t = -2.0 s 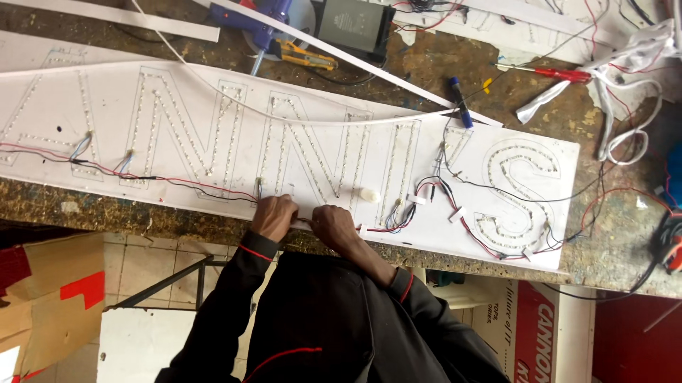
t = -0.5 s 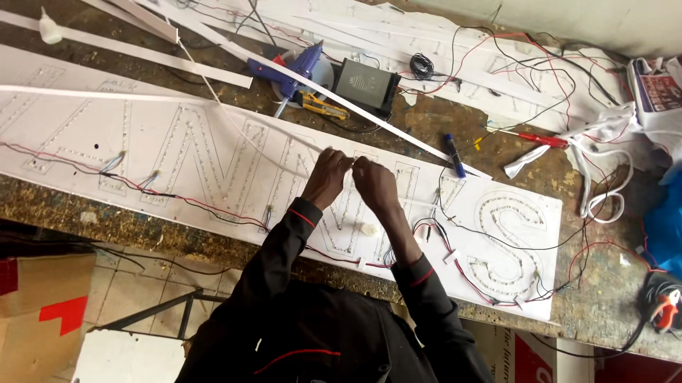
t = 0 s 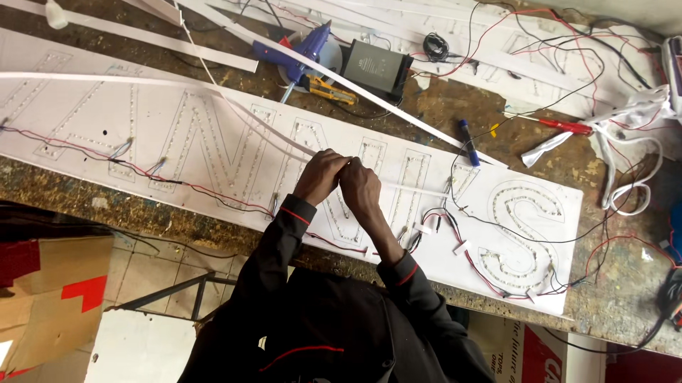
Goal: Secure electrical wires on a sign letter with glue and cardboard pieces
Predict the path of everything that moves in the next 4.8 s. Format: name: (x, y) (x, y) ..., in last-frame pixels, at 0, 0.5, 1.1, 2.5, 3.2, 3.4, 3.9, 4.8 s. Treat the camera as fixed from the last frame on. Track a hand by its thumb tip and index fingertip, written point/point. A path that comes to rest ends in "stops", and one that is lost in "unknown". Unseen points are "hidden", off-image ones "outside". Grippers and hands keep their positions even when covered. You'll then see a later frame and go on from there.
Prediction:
small white glue bottle: (375, 219) (375, 219) (375, 219) (375, 219) (375, 219) (375, 219) (318, 207) (299, 209)
red and black twisted wires: (240, 202) (240, 202) (240, 202) (236, 205) (240, 207) (241, 210) (238, 207) (221, 204)
small white cardboard piece: hidden (296, 191) (286, 225) (289, 221) (285, 228) (289, 228) (283, 223) (257, 201)
left hand: (341, 171)/(352, 163) (303, 188)/(308, 181) (282, 228)/(283, 227) (289, 224)/(286, 221) (287, 226)/(284, 228) (288, 231)/(294, 226) (289, 216)/(289, 215) (252, 200)/(260, 196)
right hand: (349, 173)/(353, 173) (323, 217)/(316, 207) (292, 225)/(294, 225) (286, 226)/(295, 228) (322, 239)/(326, 240) (349, 233)/(376, 229) (303, 209)/(317, 206) (287, 214)/(299, 207)

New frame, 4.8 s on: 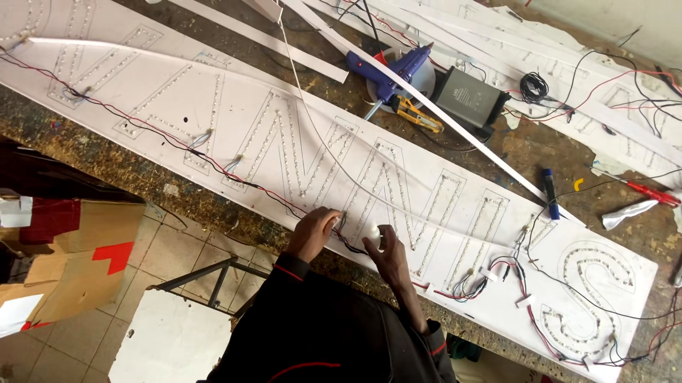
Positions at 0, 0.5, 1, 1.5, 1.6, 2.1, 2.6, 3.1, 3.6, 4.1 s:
small white glue bottle: (372, 233) (363, 234) (358, 237) (352, 232) (350, 233) (345, 226) (342, 227) (342, 234) (342, 237) (386, 226)
small white cardboard piece: (337, 220) (328, 225) (333, 228) (316, 224) (314, 224) (316, 223) (317, 224) (322, 228) (321, 228) (317, 216)
left hand: (332, 218)/(339, 215) (328, 231)/(330, 219) (331, 233)/(333, 226) (319, 226)/(318, 218) (317, 229)/(316, 218) (319, 223)/(316, 222) (322, 223)/(317, 224) (325, 230)/(320, 227) (321, 224)/(319, 225) (318, 219)/(322, 214)
right hand: (365, 239)/(376, 232) (356, 242)/(366, 236) (346, 244)/(355, 239) (340, 232)/(350, 224) (338, 232)/(349, 226) (331, 224)/(342, 221) (332, 224)/(343, 219) (333, 237)/(341, 229) (331, 240)/(340, 231) (373, 231)/(387, 222)

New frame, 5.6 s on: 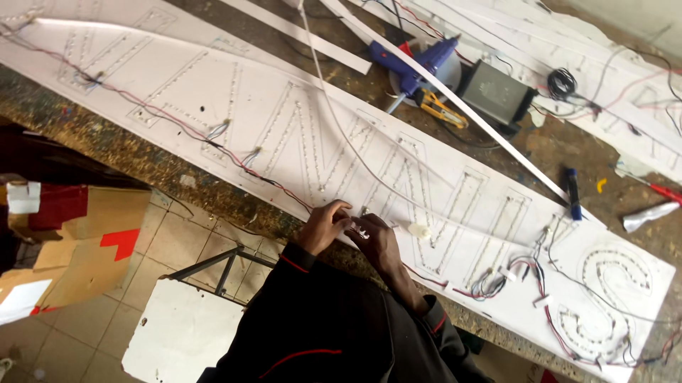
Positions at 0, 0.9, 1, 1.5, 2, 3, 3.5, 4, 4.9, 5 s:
red and black twisted wires: (285, 190) (282, 188) (283, 189) (285, 189) (285, 189) (279, 195) (270, 182) (280, 187) stops
left hand: (348, 219)/(349, 207) (339, 218)/(341, 221) (340, 218)/(340, 219) (339, 219)/(339, 218) (338, 218)/(339, 216) (335, 225)/(334, 220) (316, 212)/(315, 206) (339, 227)/(335, 224) stops
right hand: (344, 233)/(349, 218) (341, 232)/(349, 216) (342, 226)/(346, 219) (344, 225)/(344, 225) (344, 224)/(343, 230) stops

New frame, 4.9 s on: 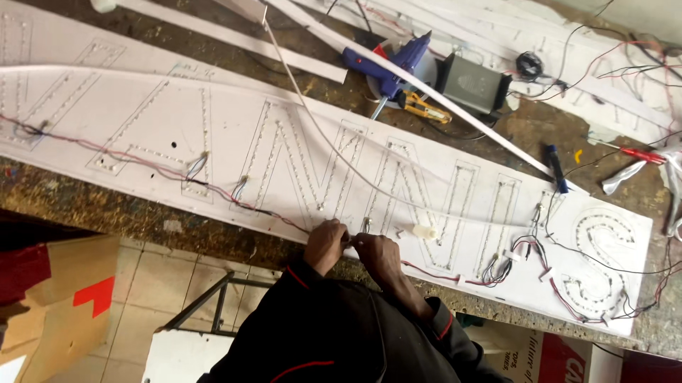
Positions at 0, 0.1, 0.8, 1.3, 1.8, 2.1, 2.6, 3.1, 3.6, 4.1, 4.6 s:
white sign board with LED letters: (365, 182) (365, 182) (365, 182) (365, 182) (387, 173) (405, 170) stops
red and black twisted wires: (279, 217) (281, 218) (279, 217) (267, 216) (284, 205) (304, 202) (288, 195) stops
left hand: (347, 241)/(343, 241) (347, 242)/(342, 242) (334, 241)/(337, 242) (314, 253)/(313, 248) (342, 239)/(339, 239) (360, 234)/(361, 234) (343, 216)/(340, 216) (344, 216)/(340, 218) (352, 213)/(343, 221) (351, 215)/(345, 221) (346, 218)/(342, 221)
right hand: (358, 246)/(354, 250) (359, 249)/(355, 254) (360, 254)/(353, 243) (353, 265)/(354, 260) (381, 252)/(383, 255) (399, 244)/(399, 245) (368, 229)/(369, 227) (366, 227)/(371, 230) stops

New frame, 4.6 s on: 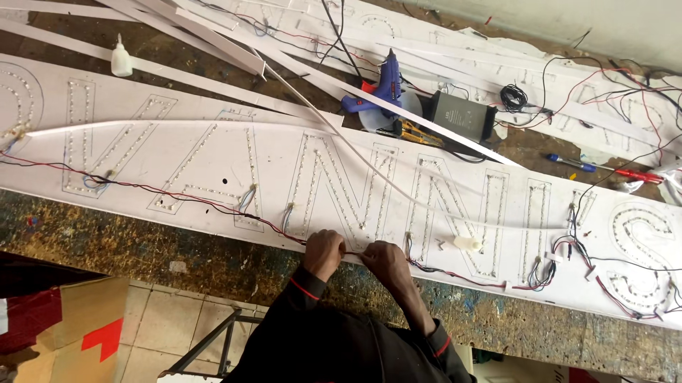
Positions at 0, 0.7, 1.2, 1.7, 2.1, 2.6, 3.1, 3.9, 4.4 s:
long white cardboard strip: (245, 121) (245, 121) (231, 122) (185, 104) (170, 97) (169, 86) (162, 88) (188, 95) (188, 95)
long white cardboard strip: (354, 149) (354, 149) (354, 149) (325, 143) (311, 154) (303, 153) (298, 159) (292, 159) (299, 163)
small white cardboard piece: hidden hidden hidden hidden hidden hidden hidden (346, 216) (336, 250)
left hand: (343, 250)/(340, 253) (355, 247)/(352, 248) (358, 248)/(357, 245) (369, 223)/(371, 219) (368, 222)/(366, 217) (369, 220)/(358, 218) (372, 223)/(360, 220) (362, 213)/(356, 222) (332, 250)/(330, 251)
right hand: (358, 258)/(363, 261) (386, 217)/(385, 217) (442, 200)/(446, 190) (378, 208)/(374, 197) (370, 229)/(374, 216) (373, 229)/(373, 224) (366, 225)/(373, 232) (393, 219)/(387, 219) (359, 247)/(356, 247)

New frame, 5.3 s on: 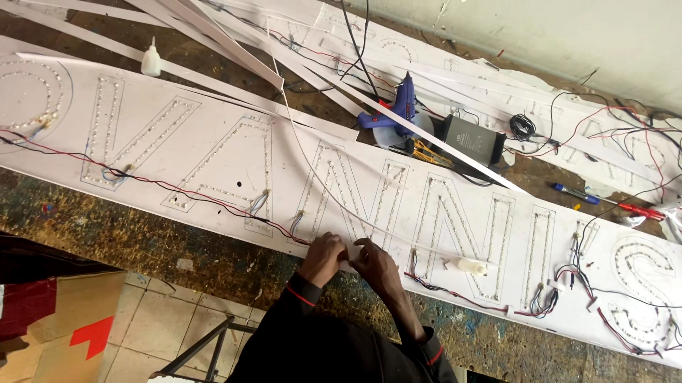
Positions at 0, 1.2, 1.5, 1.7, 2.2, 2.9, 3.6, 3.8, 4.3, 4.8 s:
small white glue bottle: (471, 266) (471, 266) (471, 266) (471, 266) (474, 267) (375, 253) (370, 255) (371, 254) (376, 258) (368, 262)
left hand: (341, 255)/(339, 256) (342, 251)/(341, 253) (346, 252)/(347, 252) (348, 251)/(347, 254) (356, 263)/(352, 250) (355, 259)/(351, 249) (344, 253)/(341, 250) (342, 251)/(340, 249) (340, 250)/(341, 247) (338, 246)/(341, 243)
right hand: (352, 265)/(353, 249) (349, 260)/(351, 250) (349, 259)/(351, 249) (374, 261)/(373, 254) (460, 273)/(502, 272) (367, 258)/(374, 247) (362, 257)/(371, 253) (363, 256)/(373, 253) (366, 259)/(374, 255) (362, 268)/(370, 262)

